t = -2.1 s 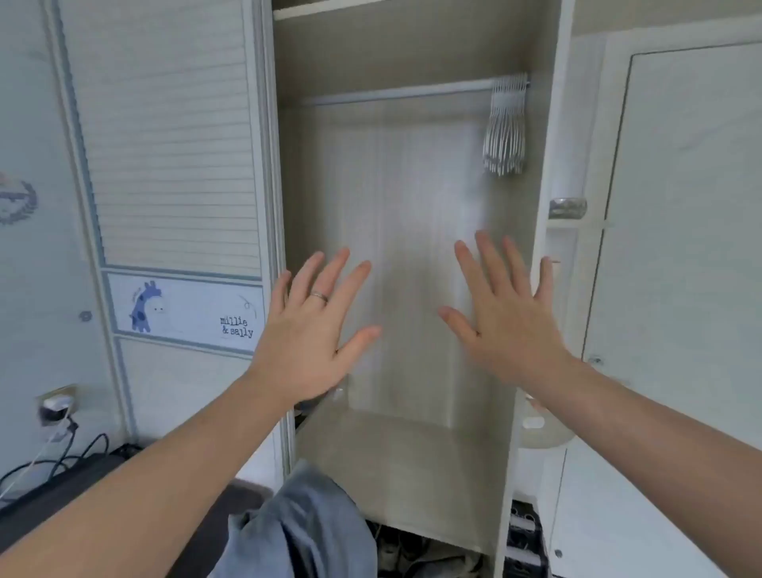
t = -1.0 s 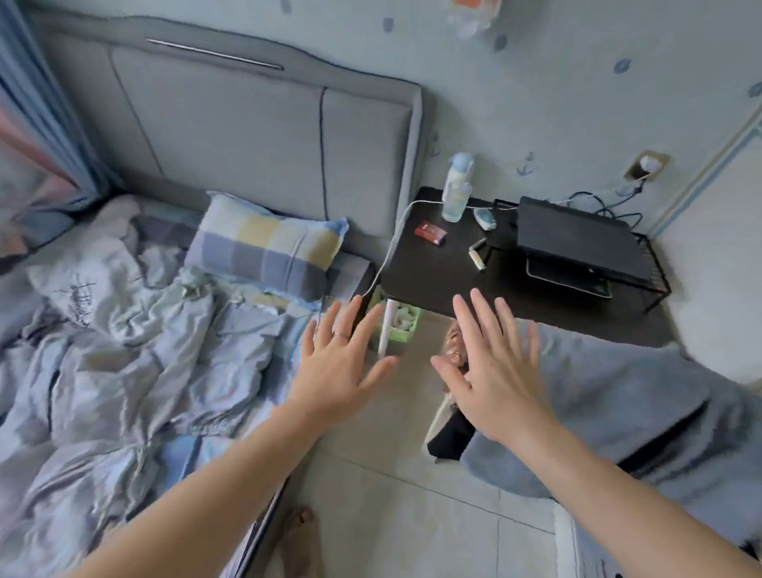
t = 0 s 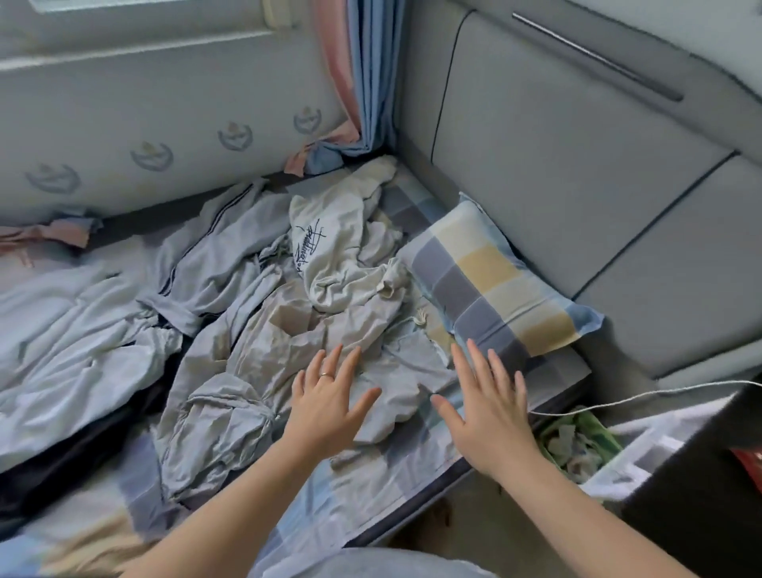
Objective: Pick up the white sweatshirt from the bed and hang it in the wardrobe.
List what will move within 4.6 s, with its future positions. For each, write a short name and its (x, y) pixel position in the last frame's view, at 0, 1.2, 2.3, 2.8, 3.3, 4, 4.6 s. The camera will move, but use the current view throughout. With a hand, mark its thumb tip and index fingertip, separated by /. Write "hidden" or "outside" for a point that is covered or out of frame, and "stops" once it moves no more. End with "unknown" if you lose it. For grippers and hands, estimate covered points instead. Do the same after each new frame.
white sweatshirt: (339, 244) (339, 244) (335, 235) (337, 245) (342, 275) (358, 316) (361, 324)
left hand: (375, 384)/(356, 345) (296, 244)/(282, 233) (315, 243)/(298, 236) (314, 242)/(298, 235) (323, 289)/(321, 274) (329, 318)/(321, 313) (330, 325)/(326, 327)
right hand: (437, 390)/(459, 341) (325, 238)/(333, 212) (311, 214)/(306, 197) (322, 218)/(327, 217) (353, 265)/(352, 259) (334, 284)/(341, 267) (341, 295)/(345, 296)

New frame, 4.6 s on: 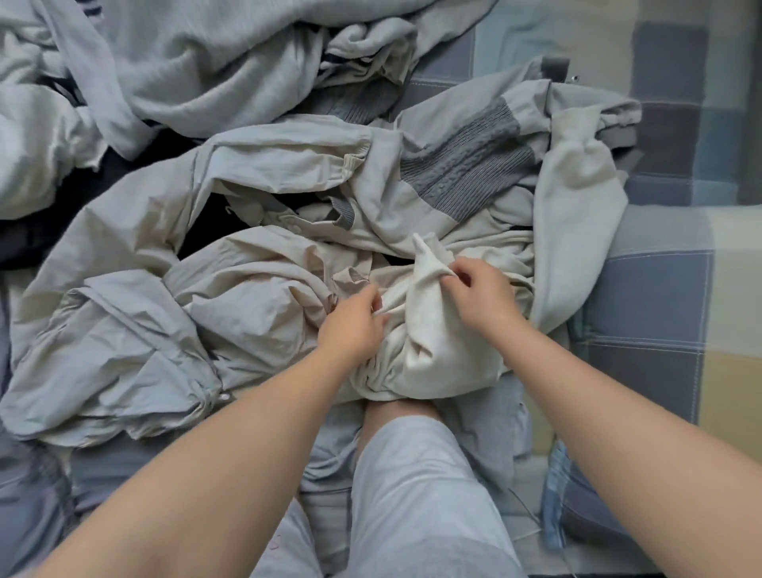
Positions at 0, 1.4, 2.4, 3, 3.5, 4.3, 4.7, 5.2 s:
white sweatshirt: (438, 328) outside hidden hidden hidden hidden hidden hidden
left hand: (384, 310)/(376, 312) outside unknown

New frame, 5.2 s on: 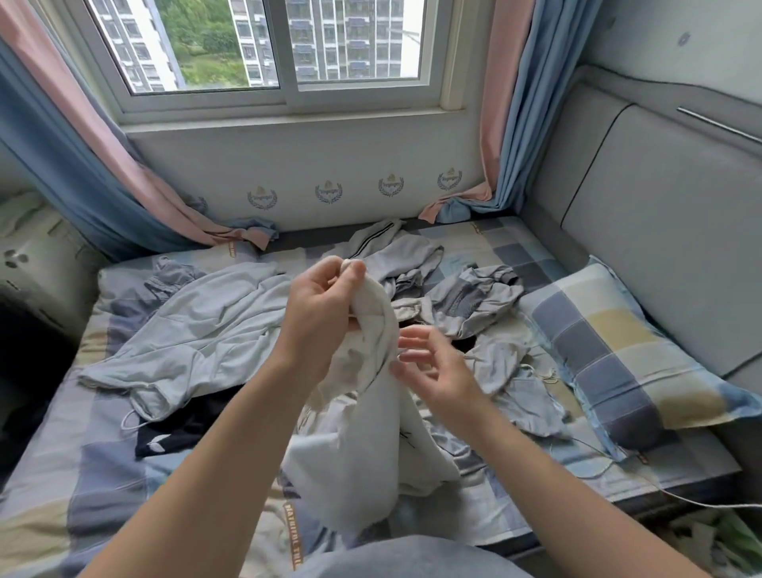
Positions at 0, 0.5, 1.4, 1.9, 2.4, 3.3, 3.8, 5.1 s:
white sweatshirt: (357, 417) (368, 389) (428, 399) (422, 407) (369, 394) (372, 401) (388, 401) (319, 437)
left hand: (363, 261)/(357, 291) (298, 235)/(302, 261) (443, 370)/(426, 348) (419, 339)/(436, 338) (330, 300)/(345, 301) (327, 306)/(348, 309) (341, 315)/(348, 318) (339, 309)/(344, 334)
right hand: (384, 364)/(393, 342) (433, 365)/(434, 372) (440, 274)/(425, 277) (436, 284)/(424, 294) (405, 337)/(407, 333) (371, 392)/(374, 376) (429, 353)/(423, 360) (353, 411)/(350, 369)

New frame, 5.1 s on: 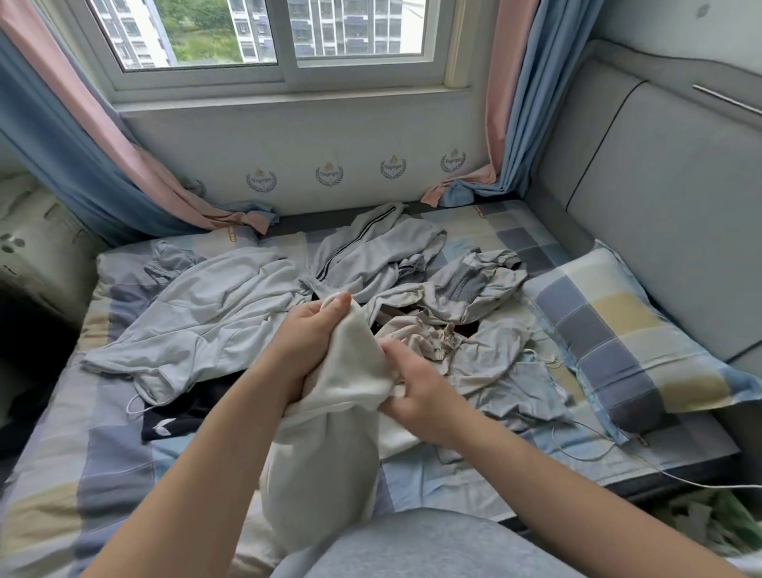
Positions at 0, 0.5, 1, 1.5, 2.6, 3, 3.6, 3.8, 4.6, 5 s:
white sweatshirt: (331, 423) (387, 396) (421, 326) (385, 366) (395, 438) (468, 533) outside hidden hidden hidden
left hand: (349, 293)/(355, 319) (330, 294)/(330, 306) (432, 347)/(406, 310) (324, 311)/(341, 306) (389, 382)/(381, 380) (442, 456)/(436, 454) outside outside unknown
right hand: (364, 396)/(360, 354) (421, 275)/(420, 284) (477, 198)/(447, 194) (493, 276)/(473, 273) (493, 449)/(482, 443) outside unknown

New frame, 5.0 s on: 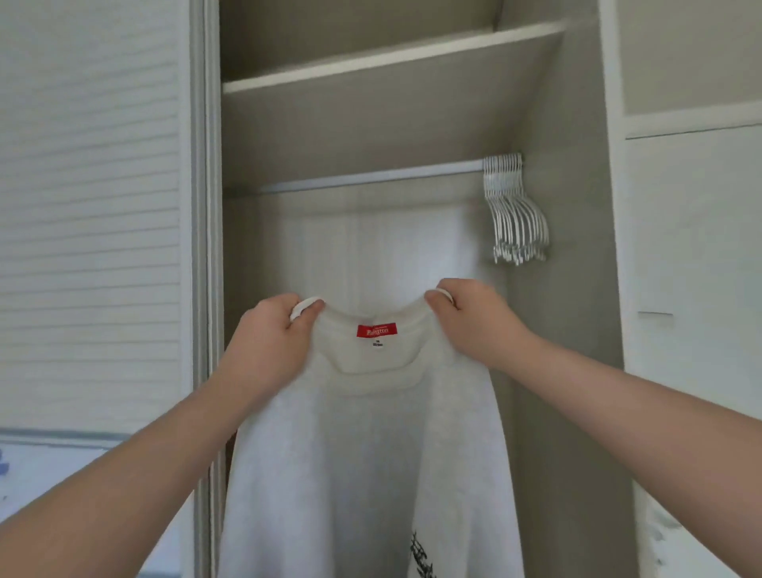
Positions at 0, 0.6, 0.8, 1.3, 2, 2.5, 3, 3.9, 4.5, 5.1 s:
white sweatshirt: (369, 459) (372, 323) (369, 316) (366, 313) (334, 321) (38, 320) hidden hidden hidden hidden
white wire hanger: hidden hidden hidden (468, 209) (420, 166) (374, 68) (114, 25) hidden hidden hidden
left hand: (313, 298)/(298, 333) (381, 179)/(363, 199) (396, 191)/(377, 207) (380, 191)/(362, 206) (334, 107)/(316, 135) outside unknown
right hand: (432, 289)/(456, 314) (478, 213)/(476, 202) (500, 216)/(495, 200) (502, 183)/(498, 172) (480, 195)/(474, 195) outside/(405, 6) outside unknown

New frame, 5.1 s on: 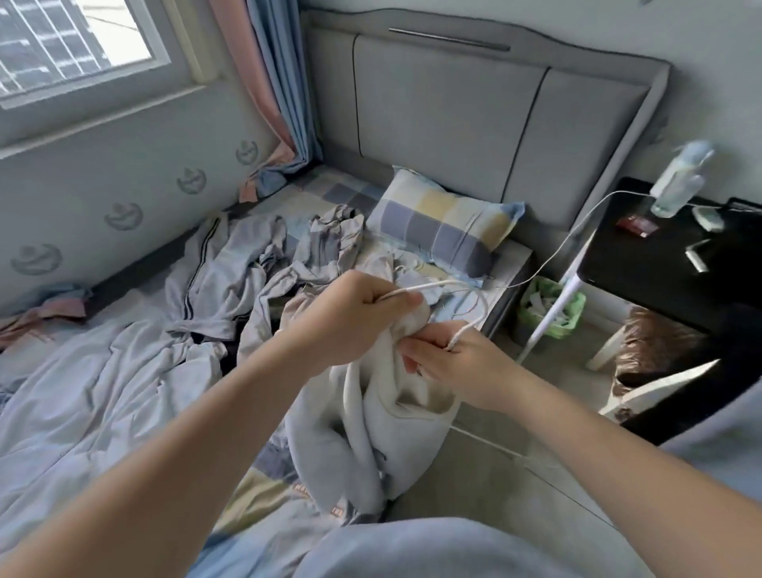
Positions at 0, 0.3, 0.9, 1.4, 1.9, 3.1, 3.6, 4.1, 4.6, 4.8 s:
white sweatshirt: (363, 423) (359, 419) (364, 399) (358, 399) (349, 400) (350, 423) (386, 414) (406, 429) (377, 415) (372, 416)
white wire hanger: (446, 387) (454, 400) (470, 358) (436, 321) (397, 294) (397, 347) (443, 351) (456, 348) (438, 351) (425, 352)
left hand: (417, 290)/(372, 321) (424, 300)/(397, 348) (375, 325)/(364, 324) (377, 315)/(357, 331) (342, 306)/(319, 330) (359, 366)/(331, 390) (304, 334)/(310, 329) (313, 339)/(318, 318) (256, 316)/(282, 312) (255, 318)/(279, 311)
right hand: (403, 342)/(415, 373) (412, 343)/(422, 377) (480, 281)/(485, 333) (492, 290)/(480, 299) (408, 353)/(404, 365) (416, 347)/(409, 355) (437, 315)/(438, 337) (454, 311)/(480, 337) (440, 326)/(458, 364) (430, 329)/(446, 367)

